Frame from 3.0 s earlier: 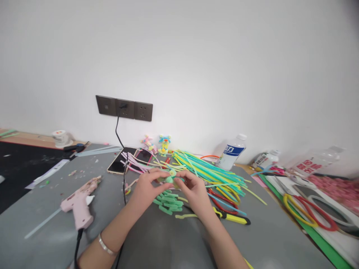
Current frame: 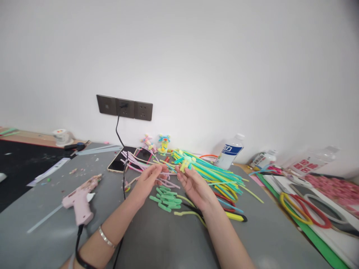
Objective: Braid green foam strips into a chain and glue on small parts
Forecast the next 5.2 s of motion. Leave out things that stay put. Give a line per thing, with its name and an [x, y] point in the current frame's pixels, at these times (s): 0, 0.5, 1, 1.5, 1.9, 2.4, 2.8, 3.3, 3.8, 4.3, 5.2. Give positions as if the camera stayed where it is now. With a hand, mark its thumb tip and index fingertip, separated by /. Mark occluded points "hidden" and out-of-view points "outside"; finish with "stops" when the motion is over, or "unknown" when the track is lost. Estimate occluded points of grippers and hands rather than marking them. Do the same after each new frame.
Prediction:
pink hot glue gun: [81, 200] [81, 200] [81, 200] [81, 200] [81, 200] [81, 200] [81, 200] [80, 194] [161, 157] [190, 175] [192, 176]
yellow and green pipe-cleaner figure: [185, 162] [174, 169] [160, 160] [153, 164] [155, 171] [155, 175] [150, 175] stops
short folded green strip: hidden hidden hidden hidden hidden hidden hidden hidden hidden [157, 200] [169, 174]
left hand: [163, 166]/[167, 169] [174, 183]/[170, 174] [161, 167]/[160, 165] [150, 164]/[151, 168] [154, 171]/[152, 176] [157, 168]/[153, 175] [155, 167]/[152, 176] [157, 171]/[154, 179] [163, 180]/[163, 173] [153, 203]/[156, 200] [165, 176]/[165, 178]
right hand: [185, 168]/[186, 168] [172, 175]/[172, 171] [175, 171]/[174, 170] [178, 171]/[177, 169] [163, 191]/[161, 191] [160, 189]/[161, 188] [66, 249]/[79, 227] [83, 211]/[93, 183] [159, 168]/[154, 171] [194, 176]/[181, 177] [186, 178]/[179, 177]

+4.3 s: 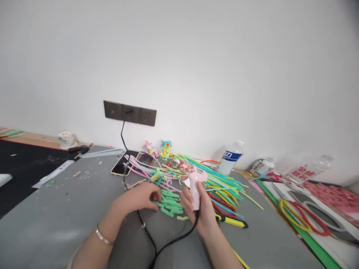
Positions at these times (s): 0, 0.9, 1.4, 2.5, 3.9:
pink hot glue gun: [193, 179] [195, 181] [193, 183] [187, 183] [188, 182]
short folded green strip: [160, 204] [173, 178] [177, 191] [164, 171] [165, 172]
left hand: [157, 207]/[159, 204] [169, 180]/[169, 182] [178, 193]/[179, 192] [161, 172]/[162, 173] [161, 173]/[161, 175]
right hand: [197, 180]/[185, 181] [189, 183]/[183, 182] [182, 187]/[179, 184] [173, 200]/[179, 199] [175, 197]/[178, 193]

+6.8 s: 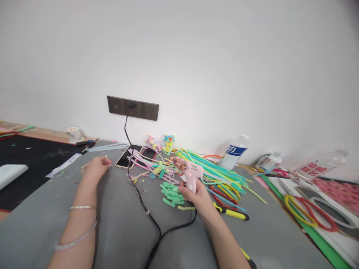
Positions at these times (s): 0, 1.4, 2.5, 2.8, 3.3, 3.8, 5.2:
pink hot glue gun: [191, 175] [197, 174] [202, 174] [199, 175] [198, 175] [196, 176] [199, 175]
short folded green strip: [106, 158] [177, 188] [169, 168] [178, 177] [180, 182] [178, 185] [180, 186]
left hand: [108, 164]/[109, 164] [177, 197]/[179, 188] [163, 169]/[163, 168] [170, 177]/[171, 177] [175, 182]/[176, 182] [173, 183]/[173, 185] [176, 185]/[178, 185]
right hand: [179, 186]/[178, 177] [182, 183]/[184, 181] [193, 180]/[187, 173] [185, 182]/[185, 175] [183, 182]/[183, 183] [180, 184]/[183, 188] [185, 183]/[184, 176]

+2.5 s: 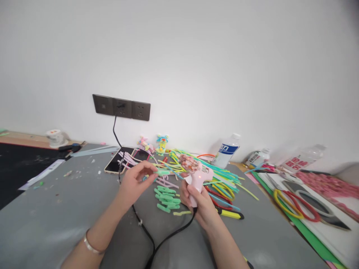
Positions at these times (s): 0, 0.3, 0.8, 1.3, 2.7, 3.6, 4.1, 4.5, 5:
pink hot glue gun: [197, 177] [193, 178] [193, 178] [191, 179] [193, 178] [192, 177] [191, 177] [193, 176] [185, 183]
short folded green strip: [163, 173] [172, 182] [174, 187] [172, 190] [174, 192] [173, 192] [173, 190] [171, 185] [156, 168]
left hand: [155, 174]/[155, 173] [164, 182]/[165, 182] [169, 187]/[170, 187] [167, 188]/[167, 190] [170, 191]/[172, 191] [168, 190]/[170, 192] [166, 187]/[169, 190] [164, 183]/[166, 184] [150, 168]/[152, 170]
right hand: [188, 185]/[181, 176] [180, 186]/[179, 178] [178, 187]/[178, 187] [175, 189]/[177, 193] [179, 188]/[178, 180] [178, 188]/[178, 178] [177, 188]/[177, 178] [182, 182]/[179, 179] [176, 192]/[182, 211]

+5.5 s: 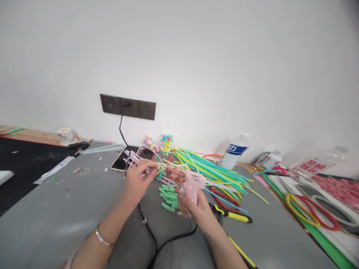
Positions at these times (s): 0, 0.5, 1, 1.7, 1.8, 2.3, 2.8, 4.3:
right hand: [180, 192]/[175, 192] [182, 190]/[177, 193] [180, 189]/[177, 193] [181, 190]/[177, 192] [181, 191]/[177, 192] [182, 191]/[177, 192] [182, 191]/[178, 193] [183, 190]/[185, 202]

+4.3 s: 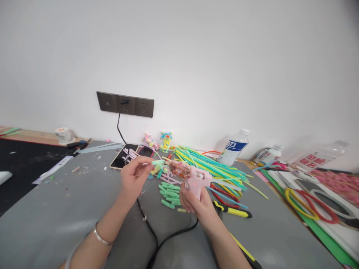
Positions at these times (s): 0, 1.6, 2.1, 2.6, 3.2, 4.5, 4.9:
pink hot glue gun: [194, 179] [179, 156] [70, 189] [78, 200] stops
short folded green strip: [158, 162] [162, 166] [172, 178] [170, 173] [167, 169] [172, 177] [172, 179]
short folded green strip: hidden hidden hidden hidden [173, 194] [180, 170] [182, 177]
left hand: [153, 164]/[153, 164] [160, 165]/[159, 166] [174, 178]/[170, 177] [169, 173]/[166, 173] [165, 168]/[163, 168] [170, 174]/[169, 176] [171, 177]/[169, 178]
right hand: [182, 187]/[184, 199] [177, 169]/[171, 158] [74, 212]/[84, 173] unknown

